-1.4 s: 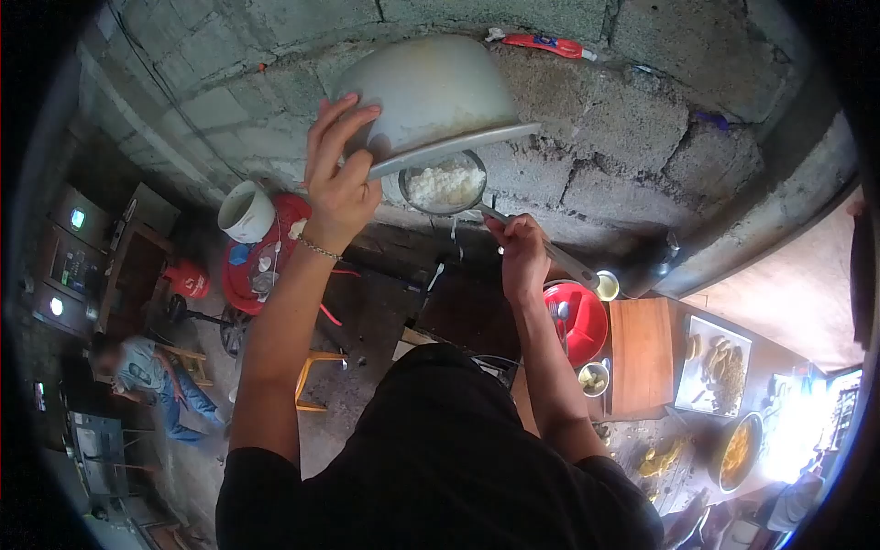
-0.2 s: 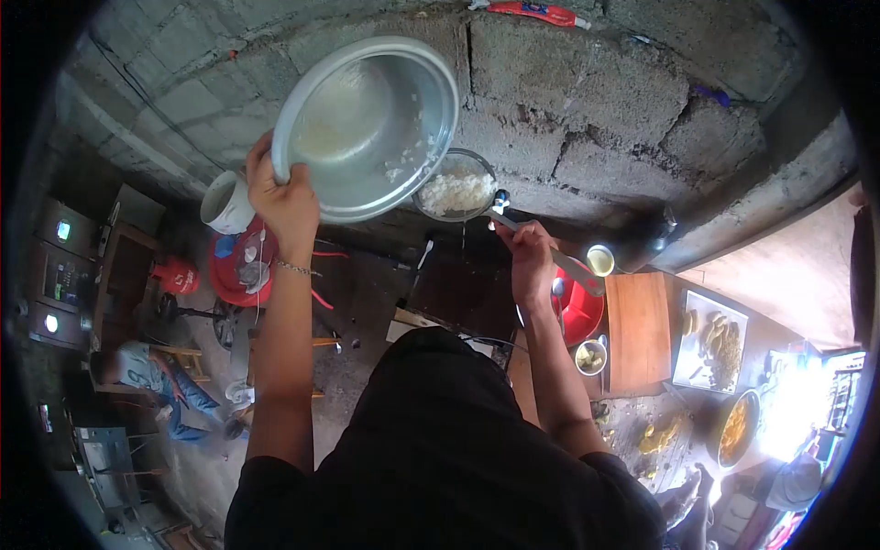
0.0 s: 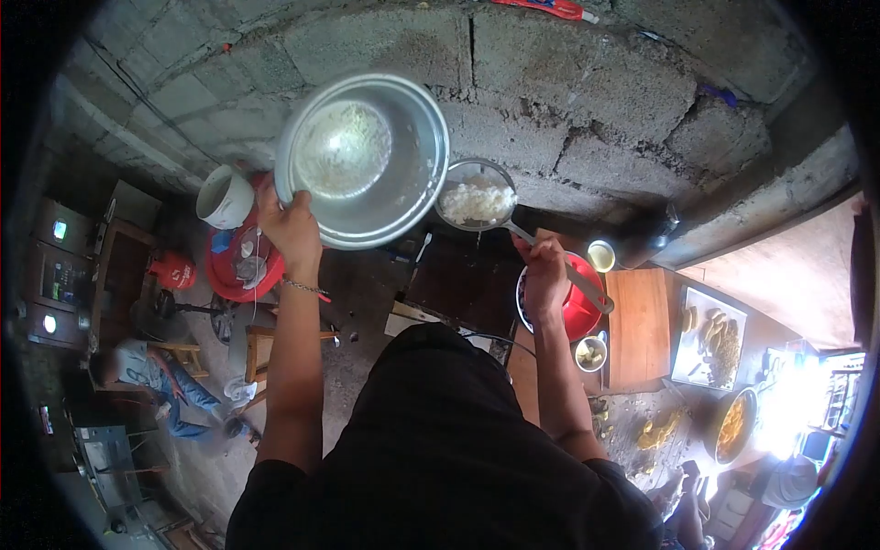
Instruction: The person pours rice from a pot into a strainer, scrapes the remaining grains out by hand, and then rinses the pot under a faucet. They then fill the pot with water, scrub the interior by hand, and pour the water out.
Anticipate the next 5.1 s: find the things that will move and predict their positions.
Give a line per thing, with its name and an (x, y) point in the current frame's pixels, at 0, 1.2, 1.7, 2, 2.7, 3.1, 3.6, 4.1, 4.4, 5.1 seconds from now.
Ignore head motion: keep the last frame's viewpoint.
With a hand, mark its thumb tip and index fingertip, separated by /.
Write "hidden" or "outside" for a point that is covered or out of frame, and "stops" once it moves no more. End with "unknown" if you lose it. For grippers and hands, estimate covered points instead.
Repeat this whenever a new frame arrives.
metal pot: (362, 161) (392, 240) (410, 256) (423, 260) (446, 275) stops
mesh strainer with long handle: (476, 195) (514, 207) (520, 225) (546, 253) (563, 294) (546, 290) (533, 284) (518, 272) (514, 258) (532, 248)
left hand: (305, 194)/(294, 171) (349, 251)/(347, 235) (366, 257)/(370, 245) (383, 260)/(385, 250) (420, 280)/(418, 277) (419, 288)/(420, 287) (421, 290)/(420, 290) (433, 282)/(437, 288) (493, 298)/(505, 321) (532, 292)/(536, 297)
right hand: (546, 249)/(535, 257) (576, 278)/(562, 281) (564, 310)/(555, 310) (572, 341)/(563, 339) (575, 381)/(565, 377) (560, 361)/(552, 360) (547, 355)/(537, 354) (526, 359)/(518, 358) (513, 346)/(506, 341) (534, 369)/(565, 347)

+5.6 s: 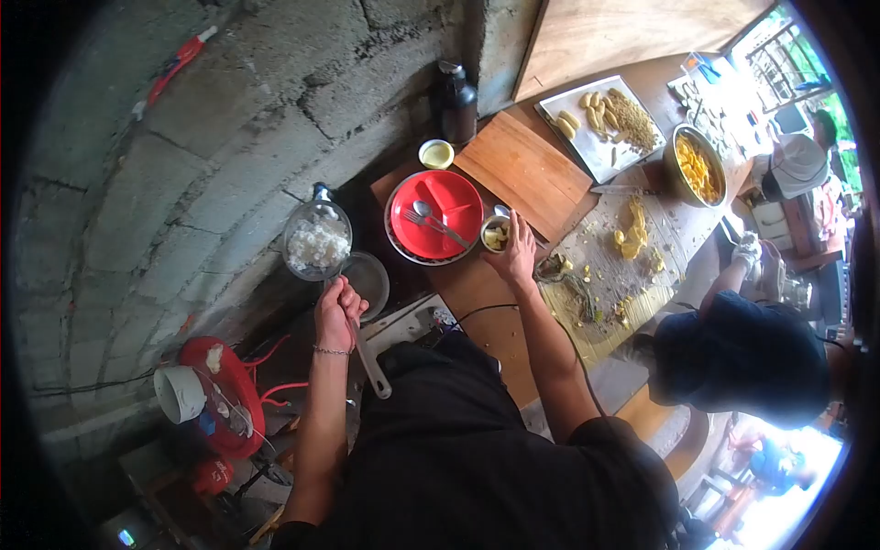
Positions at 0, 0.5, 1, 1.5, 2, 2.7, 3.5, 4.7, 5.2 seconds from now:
mesh strainer with long handle: (318, 241) (287, 271) (276, 283) (284, 268) (328, 232) (364, 250) (334, 273) (376, 206) (394, 202)
small metal bowl of food scraps: (496, 235) (498, 219) (503, 224) (493, 244) (406, 268) (475, 282) (416, 230) (405, 229) (405, 229)
left hand: (339, 278)/(345, 283) (316, 307)/(314, 328) (307, 321)/(311, 328) (304, 313)/(311, 320) (341, 288)/(348, 297) (370, 298)/(374, 307) (351, 315)/(357, 324) (385, 249)/(391, 257) (396, 243)/(400, 252)
right hand: (486, 255)/(516, 212) (498, 244)/(511, 203) (501, 238)/(502, 216) (476, 268)/(494, 225) (402, 299)/(411, 234) (468, 303)/(484, 262) (409, 247)/(424, 206) (406, 233)/(387, 183) (409, 232)/(394, 213)

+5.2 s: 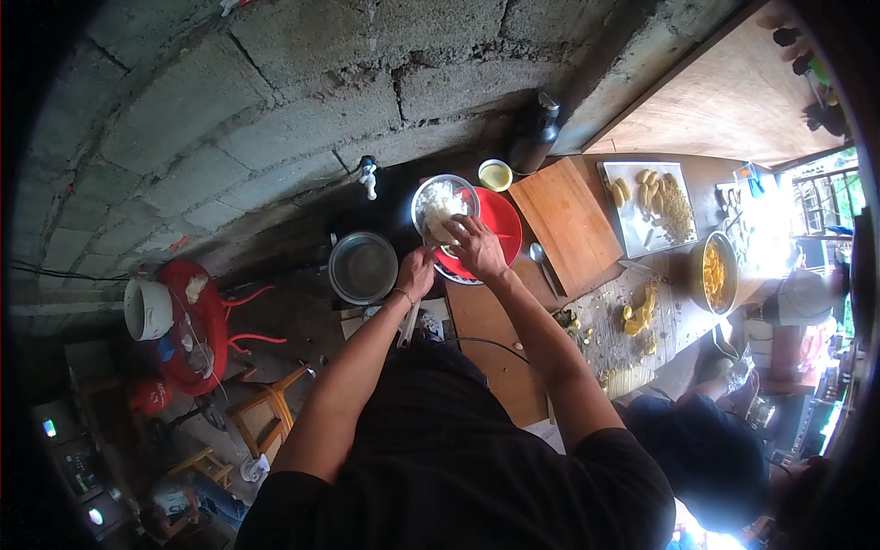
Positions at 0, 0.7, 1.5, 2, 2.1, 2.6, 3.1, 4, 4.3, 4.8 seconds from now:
mesh strainer with long handle: (445, 209) (443, 204) (445, 205) (445, 210) (443, 208) (441, 209) (445, 206) (421, 206) (419, 208) (434, 210)
left hand: (433, 250)/(433, 258) (427, 245)/(427, 254) (427, 247)/(426, 254) (427, 249)/(424, 259) (422, 249)/(422, 259) (423, 252)/(421, 259) (426, 247)/(424, 253) (407, 249)/(406, 261) (407, 252)/(406, 265) (417, 253)/(415, 263)
right hand: (454, 247)/(447, 223) (466, 247)/(457, 237) (471, 238)/(457, 230) (464, 211)/(452, 200) (465, 217)/(452, 207) (472, 223)/(459, 216) (467, 227)/(456, 221) (454, 267)/(458, 247) (450, 269)/(451, 252) (461, 234)/(450, 216)

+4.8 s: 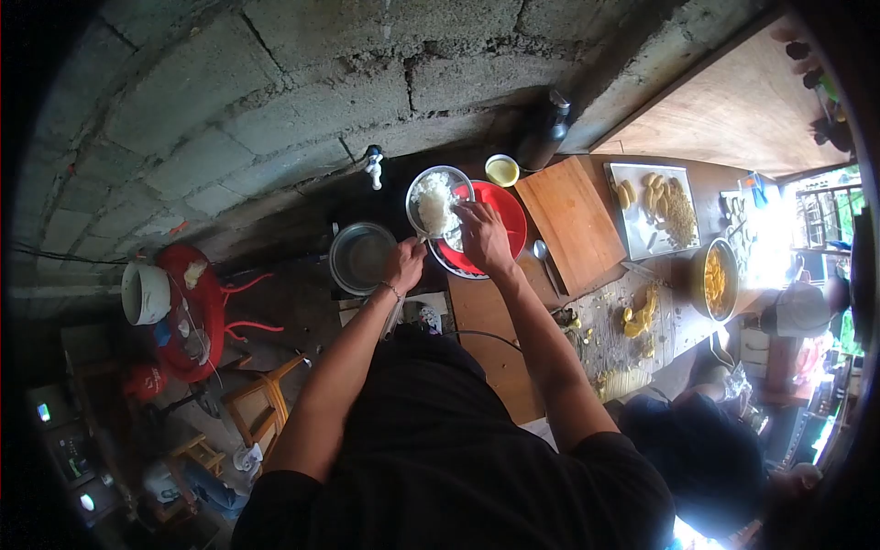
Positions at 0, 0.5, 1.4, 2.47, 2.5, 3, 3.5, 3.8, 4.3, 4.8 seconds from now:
mesh strainer with long handle: (440, 202) (451, 198) (426, 198) (441, 200) (440, 198) (379, 211) (318, 241) (288, 265) (291, 267) (387, 175)
left hand: (421, 245)/(419, 255) (436, 238)/(431, 244) (415, 236)/(417, 250) (423, 242)/(422, 254) (423, 241)/(422, 253) (375, 260)/(376, 273) (324, 286)/(330, 298) (299, 308)/(308, 315) (301, 309)/(310, 317) (386, 230)/(394, 241)
right hand: (467, 227)/(456, 208) (456, 233)/(445, 215) (472, 249)/(466, 237) (445, 199)/(442, 183) (448, 196)/(444, 180) (467, 241)/(465, 235) (461, 255)/(473, 205) (456, 257)/(465, 210) (461, 256)/(471, 220) (392, 298)/(385, 298)

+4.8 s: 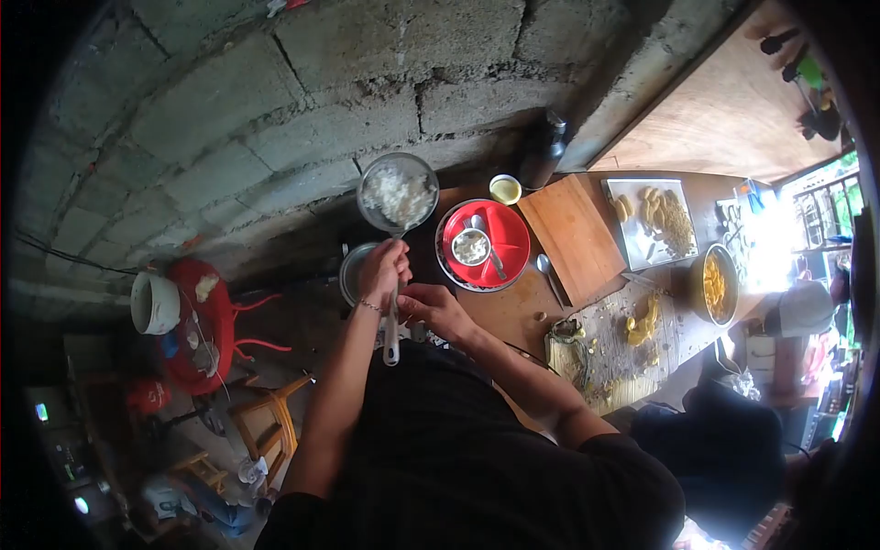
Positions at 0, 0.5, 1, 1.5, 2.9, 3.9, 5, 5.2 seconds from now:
metal pot: (362, 274) (362, 274) (362, 274) (362, 274) (382, 282) (311, 269) (303, 252) (282, 253)
mesh strainer with long handle: (399, 192) (467, 184) (520, 208) (506, 225) stops
left hand: (400, 240)/(406, 251) (483, 235)/(485, 241) (406, 262)/(409, 265) (359, 305)/(361, 307) (362, 311)/(365, 315) (256, 264)/(260, 250) (206, 287)/(208, 262) (189, 293)/(192, 273)
right hand: (406, 299)/(399, 302) (481, 281)/(473, 273) (526, 281)/(520, 285) (516, 291)/(513, 295) (375, 315)/(374, 301) (311, 281)/(320, 248) (245, 315)/(243, 282) (239, 306)/(257, 286)

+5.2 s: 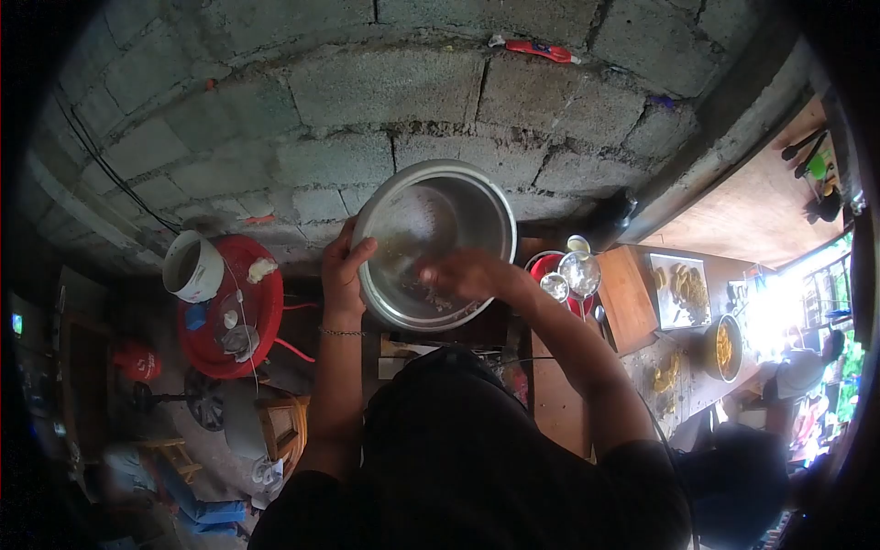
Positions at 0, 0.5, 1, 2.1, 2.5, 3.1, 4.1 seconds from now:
metal pot: (435, 246) (436, 256) (427, 258) (454, 277) (447, 269) (478, 258) (474, 260)
left hand: (372, 243)/(377, 226) (373, 251)/(378, 229) (382, 245)/(377, 224) (392, 262)/(405, 258) (392, 262)/(397, 252) (435, 264)/(439, 262) (428, 267)/(427, 269)
right hand: (424, 274)/(420, 265) (430, 282)/(421, 266) (462, 305)/(479, 267) (470, 294)/(481, 309) (523, 246)/(514, 281) (463, 274)/(481, 243) (450, 319)/(442, 298)

